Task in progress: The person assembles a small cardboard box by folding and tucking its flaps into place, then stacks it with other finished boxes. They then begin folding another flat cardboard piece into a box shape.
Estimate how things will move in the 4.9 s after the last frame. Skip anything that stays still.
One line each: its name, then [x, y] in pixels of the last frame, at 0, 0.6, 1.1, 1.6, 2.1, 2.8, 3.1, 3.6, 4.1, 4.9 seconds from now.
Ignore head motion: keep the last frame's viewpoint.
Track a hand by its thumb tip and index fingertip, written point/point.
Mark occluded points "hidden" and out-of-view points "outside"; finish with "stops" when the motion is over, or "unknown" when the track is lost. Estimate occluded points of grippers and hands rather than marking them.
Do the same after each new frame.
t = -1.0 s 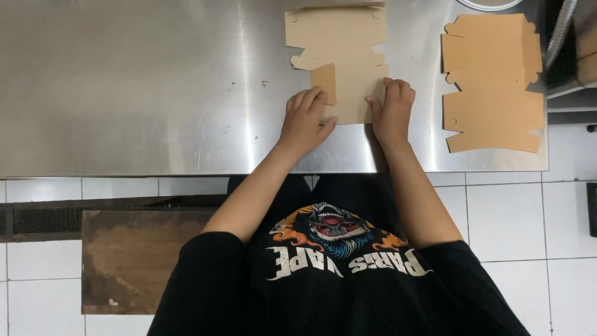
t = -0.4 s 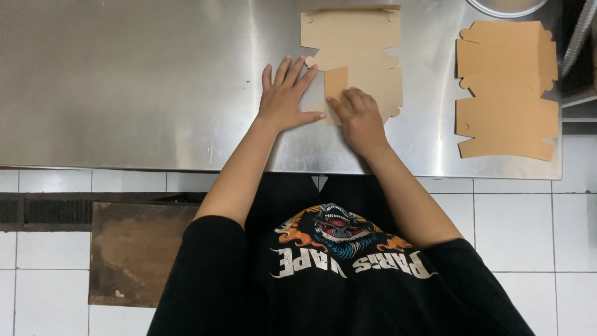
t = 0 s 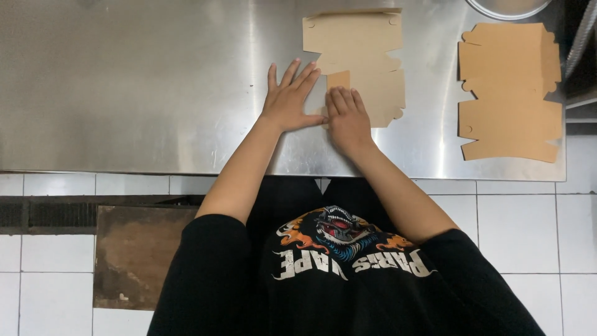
tan die-cut cardboard box blank: [354, 69] [354, 70] [355, 70] [354, 69] [354, 71] [354, 67] [352, 68] [352, 68] [340, 76] [340, 75]
left hand: [328, 119]/[318, 70] [325, 120]/[318, 71] [320, 114]/[317, 71] [318, 117]/[317, 72] [314, 118]/[318, 72] [325, 119]/[319, 72] [347, 115]/[336, 66] [365, 120]/[360, 72] [350, 126]/[347, 80] [350, 126]/[347, 80]
right hand: [329, 115]/[328, 93] [318, 126]/[330, 98] [307, 116]/[327, 85] [304, 110]/[327, 83] [303, 113]/[327, 88] [324, 97]/[343, 73] [380, 99]/[422, 82] [377, 101]/[410, 81] [391, 124]/[391, 82] [386, 122]/[392, 85]

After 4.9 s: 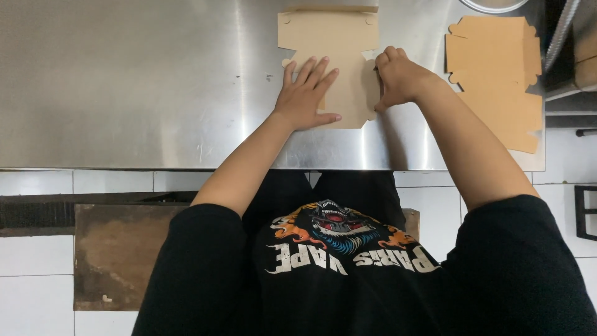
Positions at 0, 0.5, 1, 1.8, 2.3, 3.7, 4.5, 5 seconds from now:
tan die-cut cardboard box blank: [329, 65] [328, 60] [338, 62] [345, 62] [345, 62] [343, 61] [350, 52] [350, 50]
left hand: [339, 117]/[336, 71] [343, 113]/[339, 67] [353, 108]/[357, 75] [356, 108]/[362, 81] [355, 110]/[362, 81] [361, 106]/[363, 78] [373, 93]/[372, 66] [369, 92]/[371, 68]
right hand: [375, 113]/[381, 75] [376, 103]/[380, 51] [351, 113]/[356, 92] [363, 108]/[371, 90] [361, 94]/[371, 74] [370, 92]/[384, 71] [367, 78]/[381, 54] [369, 87]/[383, 62]

